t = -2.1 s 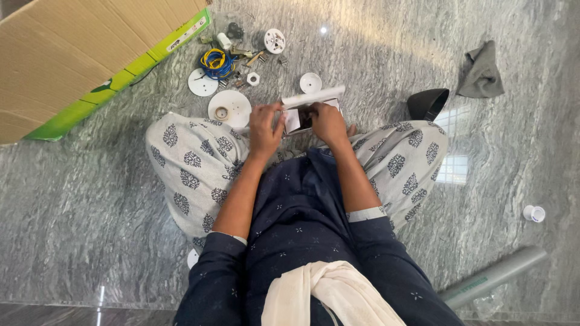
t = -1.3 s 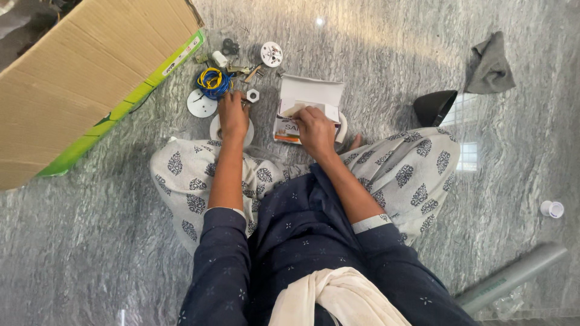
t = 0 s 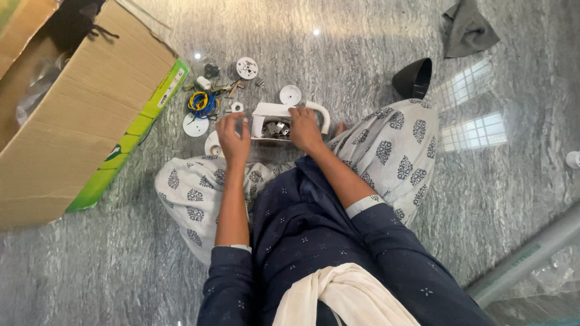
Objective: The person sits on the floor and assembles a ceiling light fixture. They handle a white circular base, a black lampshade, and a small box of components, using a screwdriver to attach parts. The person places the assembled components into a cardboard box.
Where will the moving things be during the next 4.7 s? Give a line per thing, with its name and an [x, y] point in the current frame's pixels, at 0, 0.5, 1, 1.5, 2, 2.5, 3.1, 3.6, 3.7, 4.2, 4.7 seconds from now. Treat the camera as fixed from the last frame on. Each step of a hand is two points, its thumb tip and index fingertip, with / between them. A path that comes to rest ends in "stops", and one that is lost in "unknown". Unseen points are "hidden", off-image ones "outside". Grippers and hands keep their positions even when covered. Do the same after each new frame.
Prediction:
small white plastic ring nut: [237, 108] [240, 109] [239, 114] [262, 134] stops
left hand: [245, 121]/[242, 116] [242, 116]/[247, 105] [246, 119]/[243, 108] [231, 122]/[229, 108] [237, 126]/[238, 118] [273, 133]/[270, 124] [221, 141]/[212, 135] [216, 134]/[215, 136] [215, 133]/[214, 134] [215, 129]/[214, 130] [217, 128]/[215, 127]
right hand: [293, 123]/[290, 110] [287, 122]/[280, 111] [287, 123]/[280, 112] [287, 122]/[280, 113] [286, 124]/[278, 114] [286, 124]/[280, 114] [285, 124]/[280, 114] [281, 128]/[278, 115] stops

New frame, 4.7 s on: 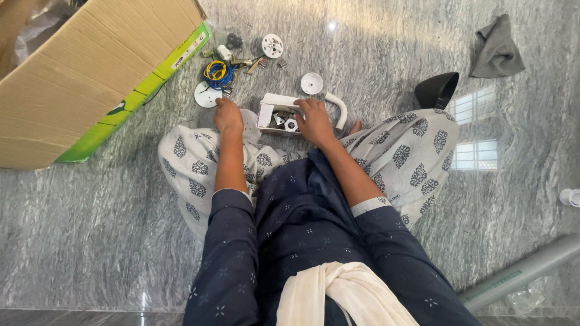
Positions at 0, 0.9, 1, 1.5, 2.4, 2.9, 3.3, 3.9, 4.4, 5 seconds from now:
small white cardboard box: [281, 116] [285, 116] [284, 117] [283, 116] [286, 114] [299, 87] [292, 90] [284, 93] [281, 102] [281, 107]
small yellowish tape roll: [237, 124] [237, 124] [241, 123] [252, 119] [245, 113] [240, 110] [253, 117] [242, 110] [229, 101] [247, 110]
left hand: [228, 103]/[225, 103] [286, 122]/[279, 120] [268, 106]/[260, 106] [246, 118]/[244, 114] [240, 105]/[237, 107] [249, 114]/[235, 98] [263, 127]/[250, 110] [238, 93]/[226, 92] [248, 89]/[242, 88] [266, 108]/[252, 94]
right hand: [296, 117]/[296, 103] [297, 116]/[297, 103] [296, 116]/[296, 103] [297, 116]/[297, 102] [310, 106]/[306, 102] [308, 98]/[307, 87] [293, 107]/[305, 87] [290, 115]/[289, 98] [294, 118]/[288, 100] [303, 121]/[293, 98]

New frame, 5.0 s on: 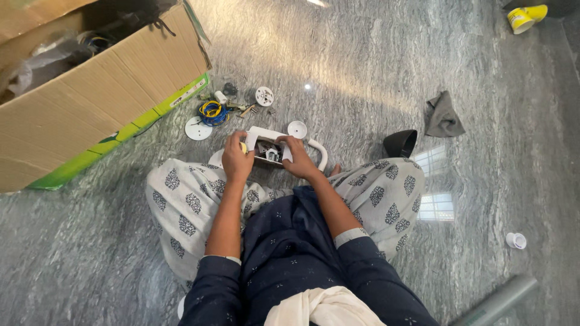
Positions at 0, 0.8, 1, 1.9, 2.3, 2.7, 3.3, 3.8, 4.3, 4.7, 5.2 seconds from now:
small white cardboard box: [268, 148] [275, 149] [276, 149] [281, 155] [281, 153] [282, 152] [278, 155] [282, 150] [283, 150] stops
white round base with terminals: [264, 96] [264, 96] [264, 96] [264, 96] [264, 96] [264, 96] [264, 96] [264, 96] [264, 96] [264, 96] [264, 109]
small yellowish tape roll: [244, 148] [247, 146] [248, 145] [253, 147] [252, 148] [253, 148] [255, 145] [257, 143] [259, 144] [259, 143] hidden
left hand: [254, 148]/[243, 134] [251, 143]/[246, 140] [252, 142]/[248, 140] [258, 143]/[254, 141] [259, 143]/[255, 142] [259, 143]/[255, 142] [261, 142]/[257, 138] stops
right hand: [286, 161]/[279, 141] [278, 120]/[278, 115] [275, 123]/[276, 118] [278, 132]/[279, 127] [284, 143]/[282, 135] [280, 131]/[281, 128] [249, 124]/[248, 122] [267, 126]/[269, 121] [272, 140]/[270, 134] [271, 114]/[270, 97] [264, 121]/[264, 101]

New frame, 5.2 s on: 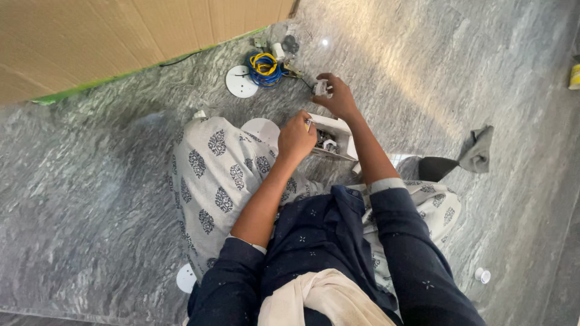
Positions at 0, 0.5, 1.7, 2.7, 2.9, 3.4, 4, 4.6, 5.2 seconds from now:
white round base with terminals: [321, 88] [366, 139] [334, 155] [357, 146] [358, 146] [355, 143] [331, 144] [325, 139] [277, 122]
small yellowish tape roll: hidden hidden [305, 156] [313, 148] [273, 137] [291, 144] [315, 153] [309, 145] hidden
left hand: [312, 124]/[308, 119] [309, 133]/[304, 125] [321, 154]/[317, 143] [317, 152]/[321, 143] [274, 132]/[282, 127] [287, 133]/[293, 129] [331, 152]/[329, 136] [322, 146]/[318, 119] [267, 110]/[278, 109]
right hand: [314, 101]/[320, 77] [387, 131]/[361, 120] [336, 171]/[348, 146] [346, 152]/[362, 134] [350, 151]/[359, 134] [345, 152]/[362, 131] [326, 162]/[342, 140] [326, 159]/[339, 137] [327, 145]/[327, 140]

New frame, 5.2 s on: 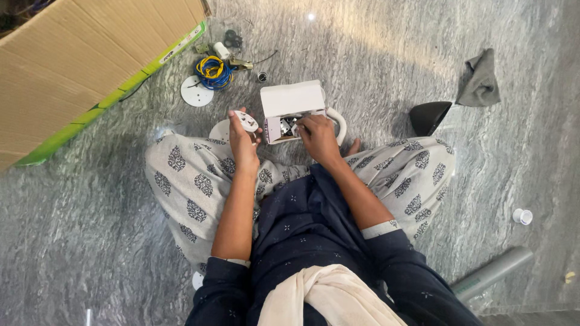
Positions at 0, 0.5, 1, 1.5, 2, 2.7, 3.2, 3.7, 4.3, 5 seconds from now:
white round base with terminals: [246, 121] [254, 121] [257, 123] [258, 122] [254, 123] [266, 134] [269, 134] [273, 136] stops
left hand: [229, 114]/[245, 109] [240, 111]/[255, 109] [244, 114]/[258, 110] [244, 113]/[259, 108] [240, 116]/[252, 106] [247, 132]/[268, 118] [251, 129]/[273, 119] [258, 130]/[276, 120] [261, 131]/[278, 120] [263, 131]/[277, 121]
right hand: [299, 129]/[298, 124] [308, 131]/[309, 127] [287, 134]/[289, 131] [285, 142]/[290, 142] [283, 147]/[290, 140] [302, 128]/[308, 117] [309, 129]/[307, 121] [310, 133]/[306, 112] [309, 134]/[304, 126] [311, 133]/[310, 127]

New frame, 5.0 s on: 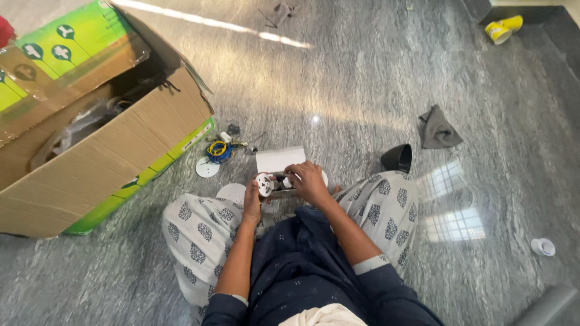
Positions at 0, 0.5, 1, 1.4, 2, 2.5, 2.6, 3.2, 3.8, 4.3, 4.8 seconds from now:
white round base with terminals: [265, 184] [266, 180] [268, 181] [268, 181] [274, 181] [275, 181] [276, 181] [264, 179] [272, 178] stops
left hand: [253, 180]/[266, 173] [259, 180]/[266, 168] [258, 179]/[268, 168] [258, 179]/[269, 168] [275, 185]/[272, 170] [282, 191]/[275, 171] [284, 193]/[276, 171] [279, 184]/[261, 167] [275, 183]/[270, 177] [274, 184]/[270, 180] [265, 181]/[269, 173]
right hand: [290, 177]/[289, 172] [291, 174]/[289, 170] [283, 177]/[284, 175] [287, 176]/[288, 175] [291, 177]/[293, 177] [297, 179]/[298, 182] [299, 179]/[300, 182] [291, 181]/[292, 181] [287, 185]/[287, 183] [289, 185]/[288, 192] [286, 184]/[285, 193]

